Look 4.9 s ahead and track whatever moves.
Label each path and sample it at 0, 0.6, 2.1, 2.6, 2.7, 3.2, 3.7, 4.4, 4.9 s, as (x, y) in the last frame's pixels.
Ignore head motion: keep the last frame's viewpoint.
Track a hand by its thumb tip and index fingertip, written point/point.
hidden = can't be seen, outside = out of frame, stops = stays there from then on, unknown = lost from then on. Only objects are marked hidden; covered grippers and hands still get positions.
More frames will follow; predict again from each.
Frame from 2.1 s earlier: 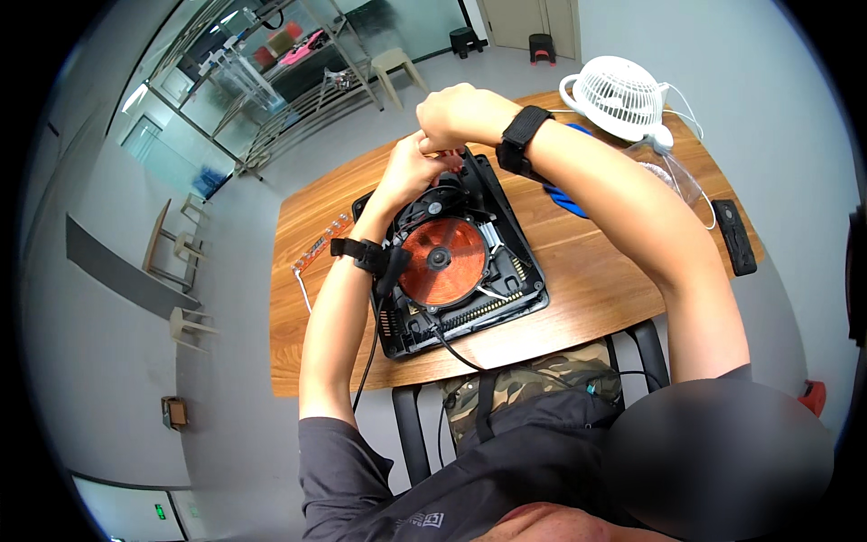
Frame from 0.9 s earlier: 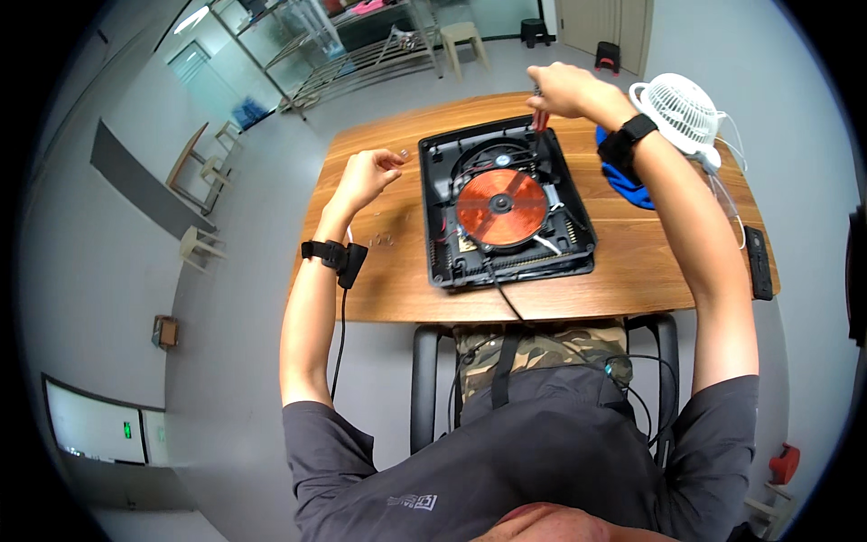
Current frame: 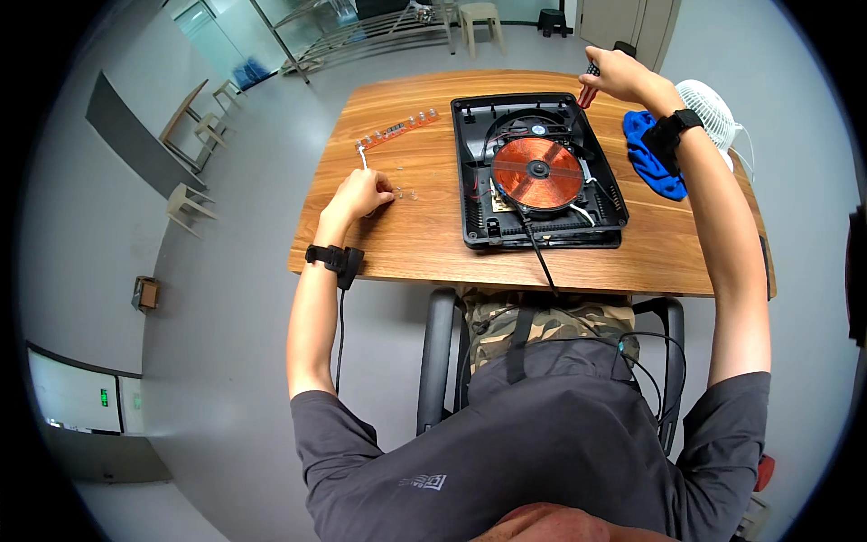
screwdriver with stars-and-stripes handle: (585, 96) (589, 96) (516, 95) (518, 95) (520, 93) (523, 95) (511, 86) (505, 84) (501, 89)
small metal screw: hidden (401, 193) (491, 142) (493, 144) (492, 144) (494, 143) (495, 136) hidden hidden
left hand: (388, 197)/(387, 192) (395, 194)/(394, 189) (489, 147)/(486, 140) (491, 150)/(488, 141) (491, 150)/(487, 143) (491, 151)/(487, 145) (493, 140)/(489, 134) (505, 124)/(498, 120) (502, 128)/(493, 125)
right hand: (583, 76)/(594, 63) (584, 77)/(598, 65) (513, 69)/(530, 57) (516, 69)/(533, 56) (518, 68)/(534, 56) (519, 72)/(540, 59) (508, 65)/(526, 51) (486, 56)/(508, 49) (480, 63)/(505, 55)

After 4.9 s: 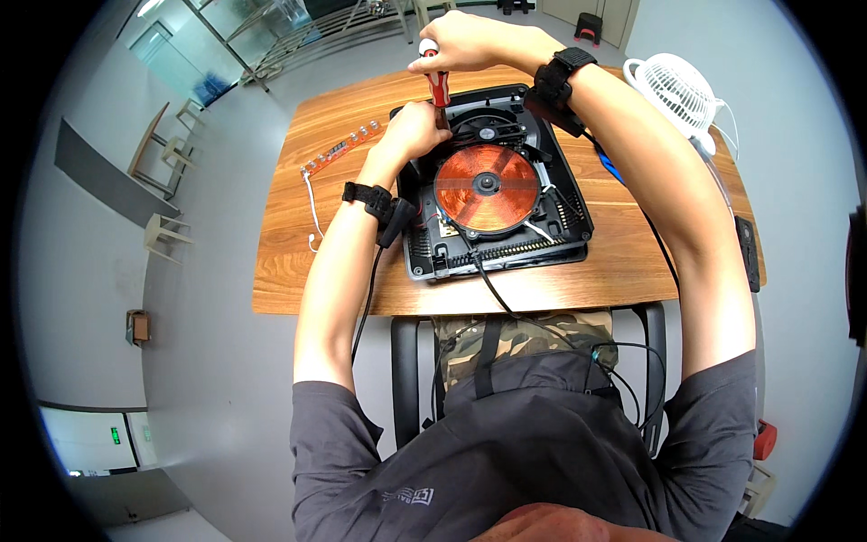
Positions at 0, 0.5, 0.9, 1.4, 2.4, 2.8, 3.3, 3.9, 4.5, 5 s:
left hand: (447, 135)/(438, 131) (448, 139)/(441, 134) (440, 130)/(442, 124) (452, 103)/(429, 92) (454, 96)/(437, 80) (446, 101)/(433, 91) (449, 112)/(429, 97) (447, 106)/(436, 96) (451, 108)/(437, 101) (456, 109)/(445, 96)
right hand: (409, 71)/(439, 54) (411, 75)/(442, 59) (413, 75)/(457, 64) (407, 71)/(424, 49) (422, 70)/(445, 57) (427, 83)/(437, 67) (415, 85)/(428, 73) (410, 88)/(432, 69) (415, 85)/(439, 70) (427, 79)/(458, 75)

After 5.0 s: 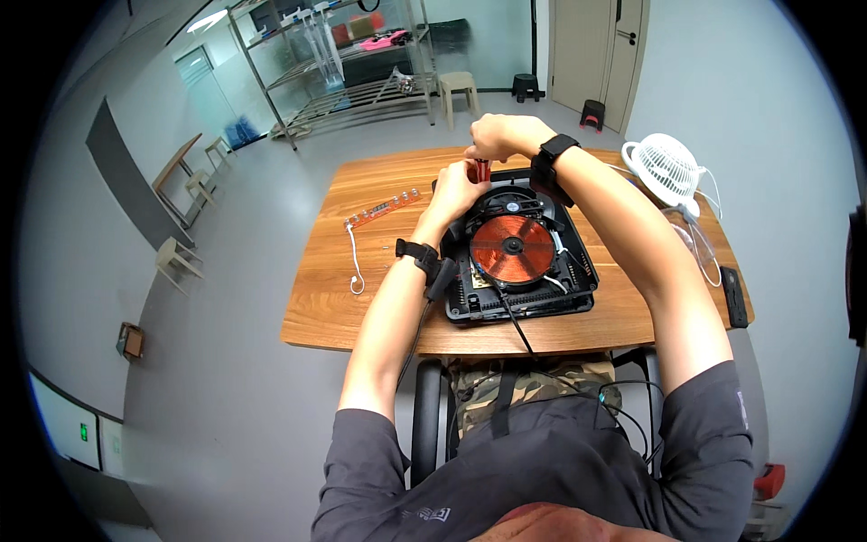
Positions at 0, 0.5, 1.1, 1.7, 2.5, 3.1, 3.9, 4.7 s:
right hand: (470, 156)/(493, 155) (469, 158)/(480, 141) (480, 156)/(488, 138) (466, 159)/(481, 140) (473, 155)/(503, 149) (482, 158)/(496, 152) (475, 164)/(481, 146) (468, 160)/(483, 153)

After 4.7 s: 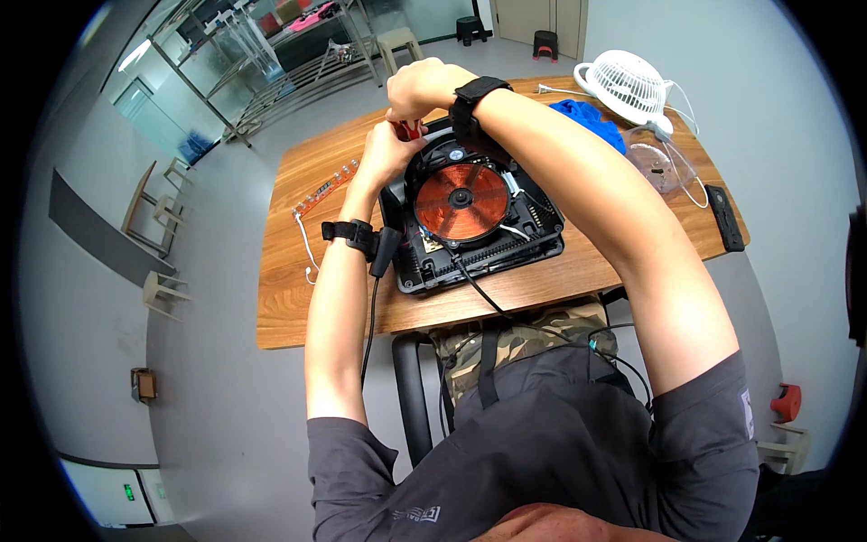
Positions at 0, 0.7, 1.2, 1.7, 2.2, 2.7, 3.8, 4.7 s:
screwdriver with stars-and-stripes handle: (410, 131) (408, 133) (409, 119) (498, 143) (566, 178) (567, 183) stops
orange circuit board with white cable: (327, 188) (327, 188) (327, 188) (327, 188) (327, 188) (327, 187) (318, 179) (442, 132)
left hand: (423, 141)/(418, 134) (419, 143)/(411, 138) (420, 128)/(411, 117) (466, 143)/(475, 122) (296, 210)/(296, 204) (302, 216)/(296, 205) (294, 202)/(290, 198) (407, 144)/(404, 137)
right hand: (392, 118)/(409, 106) (390, 122)/(410, 107) (418, 115)/(430, 96) (496, 155)/(516, 145) (559, 180)/(581, 179) (559, 190)/(581, 187) (564, 176)/(588, 176) (484, 130)/(476, 113)

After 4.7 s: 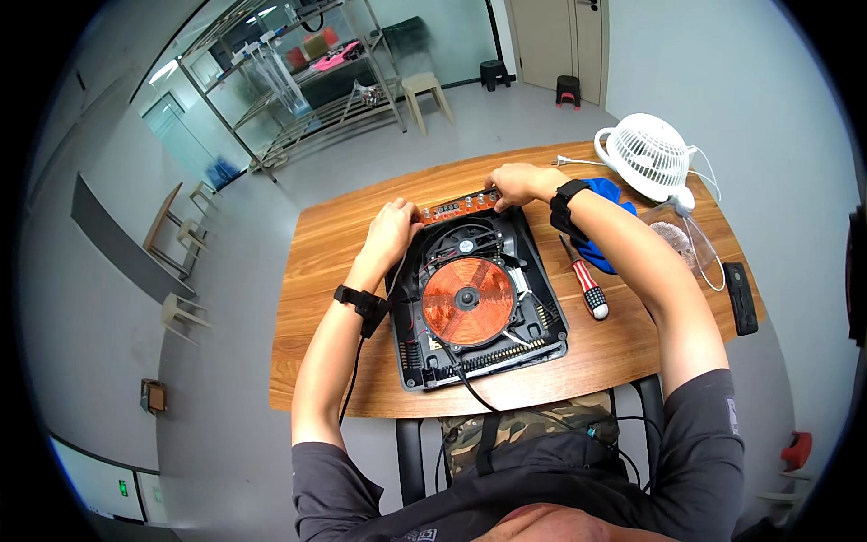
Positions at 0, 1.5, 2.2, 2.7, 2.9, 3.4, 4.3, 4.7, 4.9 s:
orange circuit board with white cable: (457, 210) (444, 218) stops
left hand: (420, 225)/(417, 217) (411, 239)/(404, 225) (409, 237)/(398, 227) (412, 240)/(401, 228) (410, 237)/(400, 226) (400, 236)/(399, 225) (401, 244)/(400, 225) stops

